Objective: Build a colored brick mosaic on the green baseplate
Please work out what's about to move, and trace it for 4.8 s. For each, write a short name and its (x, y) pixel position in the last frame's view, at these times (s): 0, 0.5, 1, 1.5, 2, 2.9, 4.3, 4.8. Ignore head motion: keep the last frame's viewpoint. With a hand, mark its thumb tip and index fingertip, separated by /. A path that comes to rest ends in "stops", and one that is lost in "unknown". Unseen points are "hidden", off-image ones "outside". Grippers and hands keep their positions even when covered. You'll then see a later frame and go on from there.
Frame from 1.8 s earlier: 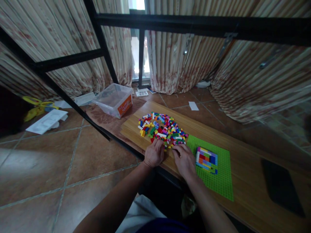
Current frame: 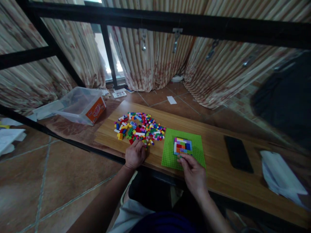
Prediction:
green baseplate with brick mosaic: (183, 150) (183, 150) (183, 150) (183, 150) (183, 150) (183, 150) (185, 150) (200, 152)
small green brick: (179, 156) (187, 152) (188, 152) (188, 153) (187, 152) (188, 152) hidden hidden
right hand: (182, 159)/(179, 155) (190, 155)/(189, 152) (190, 154)/(188, 152) (190, 154)/(188, 152) (189, 154)/(187, 152) (190, 153)/(189, 153) (174, 150)/(196, 141) (198, 157)/(208, 142)

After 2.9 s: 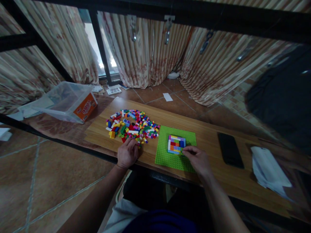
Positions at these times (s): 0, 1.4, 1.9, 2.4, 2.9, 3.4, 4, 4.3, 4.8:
green baseplate with brick mosaic: (176, 148) (179, 148) (193, 149) (176, 148) stops
white brick: hidden hidden hidden (154, 130) (154, 130) (148, 132) (147, 138) (141, 138) (139, 142)
left hand: (135, 145)/(139, 146) (135, 144)/(138, 146) (135, 145)/(138, 146) (135, 145)/(138, 146) (135, 146)/(138, 147) (135, 146)/(138, 147) (136, 144)/(138, 144) (138, 144)/(139, 139) (137, 145)/(137, 148)
right hand: (183, 150)/(183, 150) (167, 148)/(189, 139) (191, 155)/(201, 139) (184, 156)/(178, 135) (155, 132)/(152, 130) (150, 133)/(148, 130) (147, 136)/(146, 137) (141, 140)/(140, 138) (138, 144)/(136, 143)

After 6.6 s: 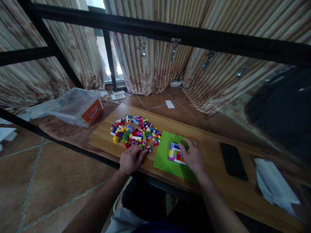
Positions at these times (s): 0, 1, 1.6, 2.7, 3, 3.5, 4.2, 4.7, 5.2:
yellow brick: hidden hidden hidden (115, 139) (115, 137) (161, 140) (174, 142) (176, 144) (176, 144)
left hand: (145, 152)/(141, 153) (144, 151)/(141, 153) (146, 156)/(142, 155) (117, 142)/(115, 137) (116, 141)/(117, 137) (163, 143)/(164, 137) (172, 144)/(176, 141) (174, 145)/(178, 145) (174, 144)/(177, 145)
right hand: (181, 144)/(182, 139) (181, 147)/(179, 143) (186, 149)/(181, 146) (183, 151)/(182, 147) (183, 151)/(181, 147) (201, 156)/(197, 152) (199, 157)/(194, 154) stops

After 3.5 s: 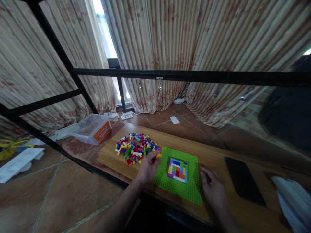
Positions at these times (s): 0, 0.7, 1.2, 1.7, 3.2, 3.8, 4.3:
yellow brick: (159, 155) (174, 158) (176, 160) stops
left hand: (160, 158)/(162, 152) (171, 159)/(175, 157) (173, 160)/(178, 160) (173, 160)/(177, 161) (174, 176)/(174, 160) (130, 165)/(128, 156) (129, 162)/(128, 152)
right hand: (202, 173)/(200, 169) (201, 174)/(197, 171) (201, 174)/(197, 171) (201, 174)/(197, 171) (194, 179)/(194, 172) stops

